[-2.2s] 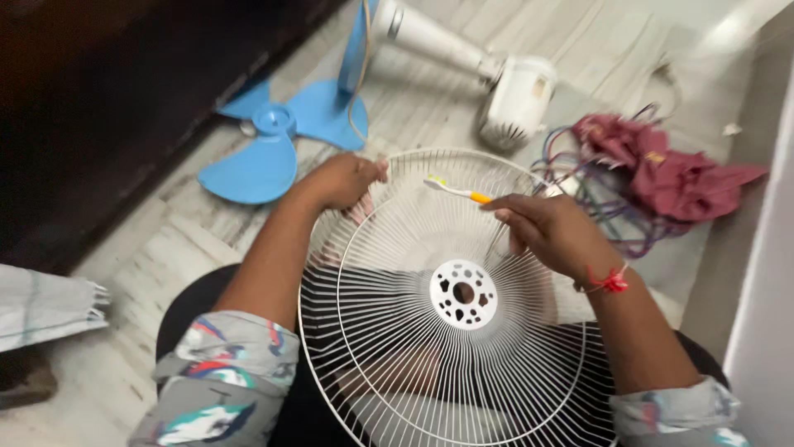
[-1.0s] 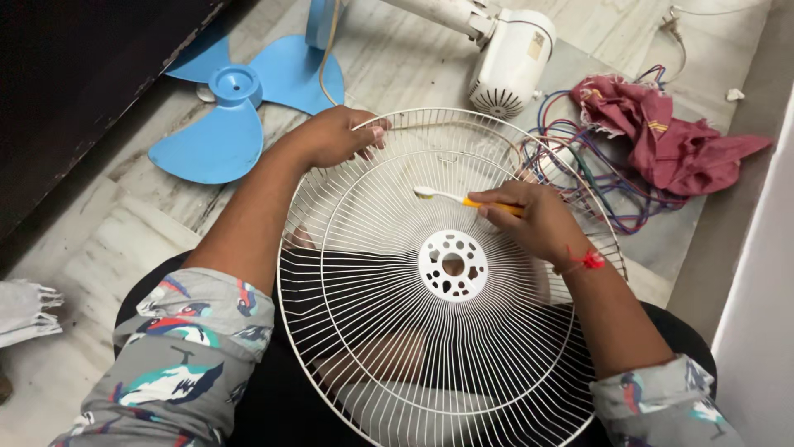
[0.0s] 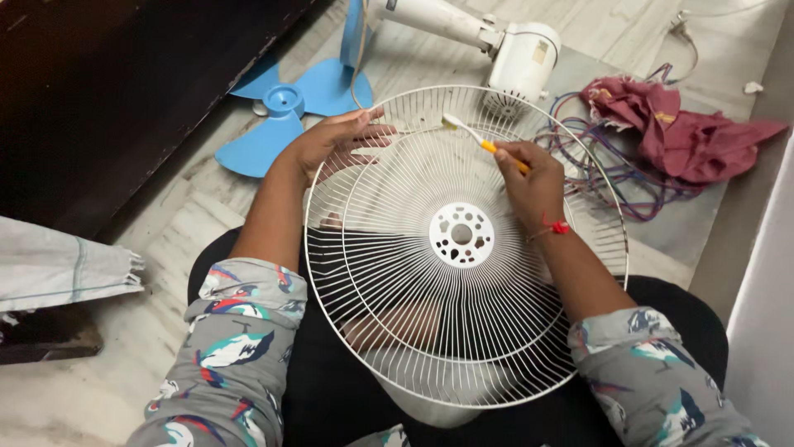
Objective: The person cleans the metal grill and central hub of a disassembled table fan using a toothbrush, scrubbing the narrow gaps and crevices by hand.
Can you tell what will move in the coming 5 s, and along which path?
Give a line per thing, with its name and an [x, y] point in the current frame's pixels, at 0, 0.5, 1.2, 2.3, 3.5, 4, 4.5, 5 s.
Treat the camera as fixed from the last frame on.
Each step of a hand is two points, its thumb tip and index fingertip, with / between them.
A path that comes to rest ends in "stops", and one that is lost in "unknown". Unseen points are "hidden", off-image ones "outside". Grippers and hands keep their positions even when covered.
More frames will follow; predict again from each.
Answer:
white wire fan grill: [462, 235] [462, 239] [450, 252] [456, 247] [456, 248] [455, 246] [454, 236] [452, 234]
orange and white toothbrush: [486, 145] [489, 141] [505, 131] [502, 119] [499, 144] [498, 161] [497, 163] [499, 187]
left hand: [367, 117]/[382, 112] [374, 136]/[389, 116] [378, 135]/[397, 115] [382, 135]/[396, 115] [380, 136]/[395, 116] [382, 136]/[395, 117] [363, 141]/[353, 149] [363, 138]/[354, 146]
right hand: [497, 154]/[496, 146] [501, 157]/[504, 142] [518, 131]/[522, 127] [511, 126]/[519, 123] [511, 143]/[523, 143] [513, 167]/[520, 169] [513, 173]/[514, 170] [517, 190]/[517, 191]

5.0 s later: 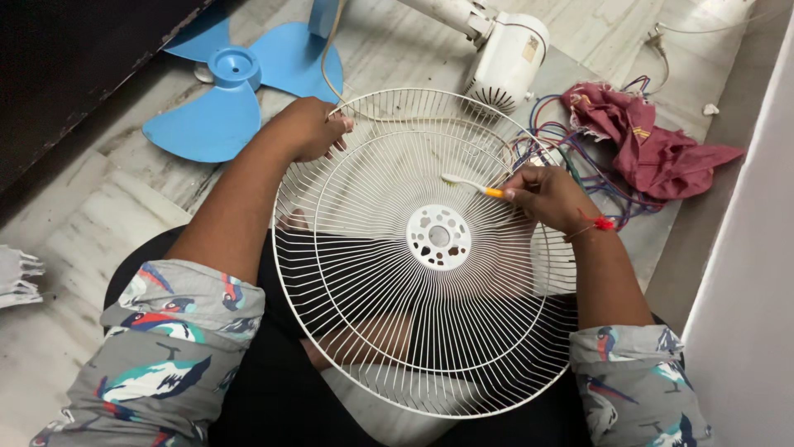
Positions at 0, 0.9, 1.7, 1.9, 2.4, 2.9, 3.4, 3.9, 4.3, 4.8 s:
white wire fan grill: [438, 237] [438, 238] [436, 241] [436, 244] [431, 260] [431, 260] [432, 260] [432, 260] [428, 256] [427, 255]
orange and white toothbrush: [489, 191] [490, 182] [493, 156] [493, 160] [505, 166] [519, 150] [516, 142] [512, 143] [509, 198] [503, 222]
left hand: [351, 125]/[340, 131] [350, 132]/[342, 135] [354, 132]/[348, 137] [356, 132]/[350, 135] [363, 144]/[363, 146] [365, 141]/[363, 145] stops
right hand: [508, 197]/[506, 198] [498, 189]/[508, 189] [497, 164]/[513, 163] [499, 167]/[512, 165] [519, 171]/[525, 163] [529, 159]/[540, 152] [529, 155]/[537, 146] [526, 153]/[533, 145] [522, 208]/[535, 204] [514, 232]/[526, 227]

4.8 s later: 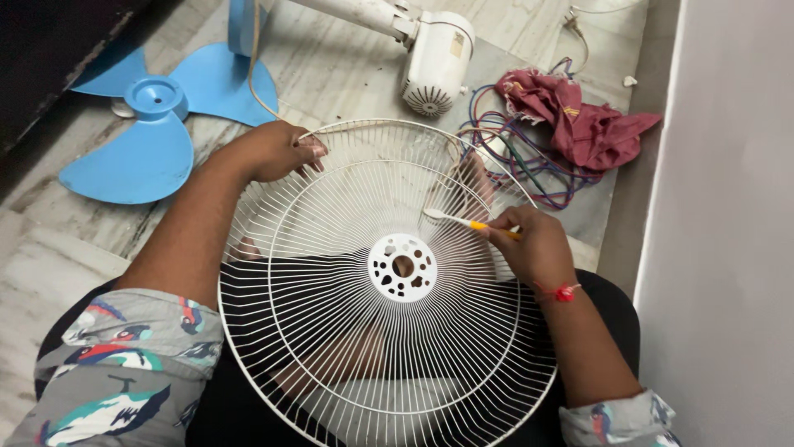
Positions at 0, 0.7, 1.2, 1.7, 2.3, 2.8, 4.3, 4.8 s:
orange and white toothbrush: [474, 225] [507, 183] [507, 174] [489, 199] [503, 172] [492, 183] [471, 230] [467, 239]
right hand: [486, 233]/[497, 227] [514, 196]/[524, 198] [516, 189]/[525, 187] [499, 210]/[508, 211] [513, 192]/[523, 188] [504, 195]/[513, 190] [488, 246]/[494, 243] [482, 251]/[487, 250]

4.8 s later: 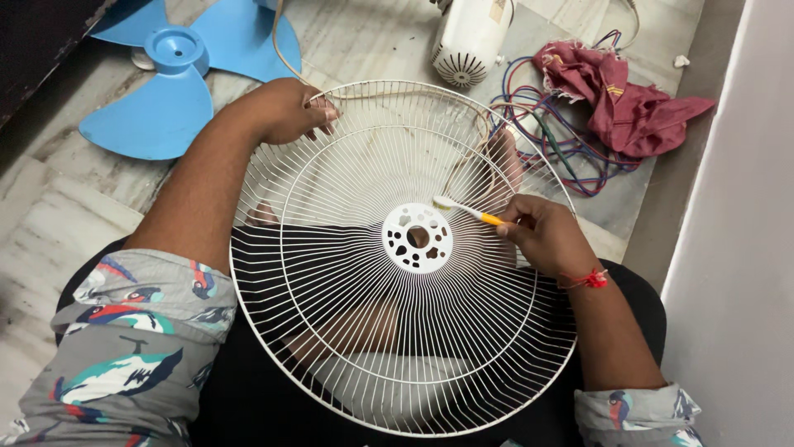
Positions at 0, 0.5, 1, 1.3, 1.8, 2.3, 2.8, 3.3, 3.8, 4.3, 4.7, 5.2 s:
white wire fan grill: [417, 237] [419, 234] [419, 239] [419, 239] [418, 238] [418, 239] [417, 238] [417, 237] [421, 240] [422, 246] [421, 232] [422, 221]
orange and white toothbrush: [485, 217] [502, 181] [520, 139] [518, 133] [499, 162] [493, 175] [484, 202] [481, 195] [479, 191] [485, 190] [495, 179] [495, 171]
left hand: [333, 115]/[329, 123] [333, 114]/[329, 121] [335, 116]/[330, 122] [336, 114]/[332, 121] [336, 114]/[332, 124] [337, 115]/[333, 124] [337, 117]/[333, 124] [337, 115]/[333, 123] [340, 120]/[336, 123] [362, 111]/[357, 107] [281, 150]/[291, 130] [308, 120]/[308, 108]
right hand: [499, 232]/[505, 230] [516, 195]/[523, 191] [538, 149]/[539, 151] [535, 153]/[536, 150] [511, 176]/[520, 172] [507, 191]/[516, 187] [498, 214]/[505, 214] [498, 207]/[505, 205] [495, 203]/[502, 198] [501, 198]/[510, 195] [509, 190]/[517, 188] [507, 186]/[515, 183]

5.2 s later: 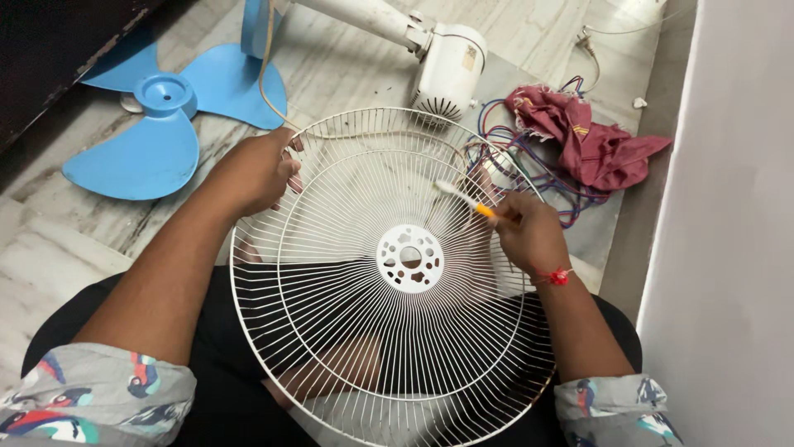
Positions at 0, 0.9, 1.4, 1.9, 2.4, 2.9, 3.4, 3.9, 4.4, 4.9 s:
orange and white toothbrush: [480, 207] [513, 160] [470, 212] [477, 159] [492, 165] [490, 171] [474, 180] [472, 178] [470, 174] [465, 201]
left hand: [296, 163]/[297, 151] [301, 175]/[301, 151] [303, 173]/[304, 147] [309, 163]/[309, 150] [321, 153]/[323, 146] [316, 144]/[307, 128] [283, 148]/[279, 140] [291, 147]/[288, 142] [292, 147]/[290, 140] [295, 150]/[296, 142]
right hand: [492, 221]/[500, 219] [533, 177]/[534, 173] [485, 219]/[491, 214] [501, 169]/[497, 167] [512, 173]/[514, 166] [506, 180]/[511, 170] [490, 189]/[490, 178] [482, 186]/[489, 179] [479, 183]/[486, 176] [474, 207]/[480, 199]

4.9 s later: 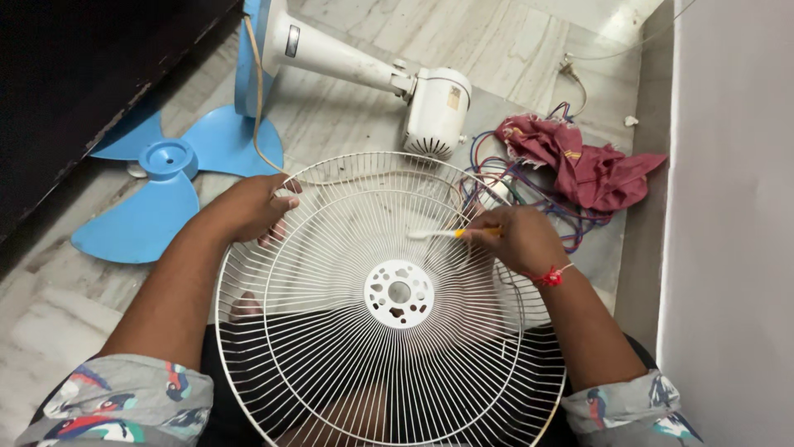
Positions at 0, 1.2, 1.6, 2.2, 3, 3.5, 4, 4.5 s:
white wire fan grill: [398, 293] [411, 303] [406, 301] [406, 303] [405, 301] [404, 300] [404, 301] [411, 310]
orange and white toothbrush: [458, 233] [483, 192] [481, 191] [476, 185] [445, 248] [446, 246] [444, 237] [449, 247]
left hand: [296, 200]/[296, 192] [315, 205]/[316, 196] [314, 205]/[312, 193] [312, 207]/[312, 194] [310, 205]/[311, 193] [310, 205]/[310, 193] [310, 206]/[310, 194] [318, 209]/[321, 199]
right hand: [466, 239]/[472, 231] [490, 201]/[500, 195] [488, 195]/[500, 194] [488, 192]/[495, 190] [459, 241]/[461, 243] [459, 242]/[462, 247] [461, 240]/[465, 242] [467, 250]/[470, 248]

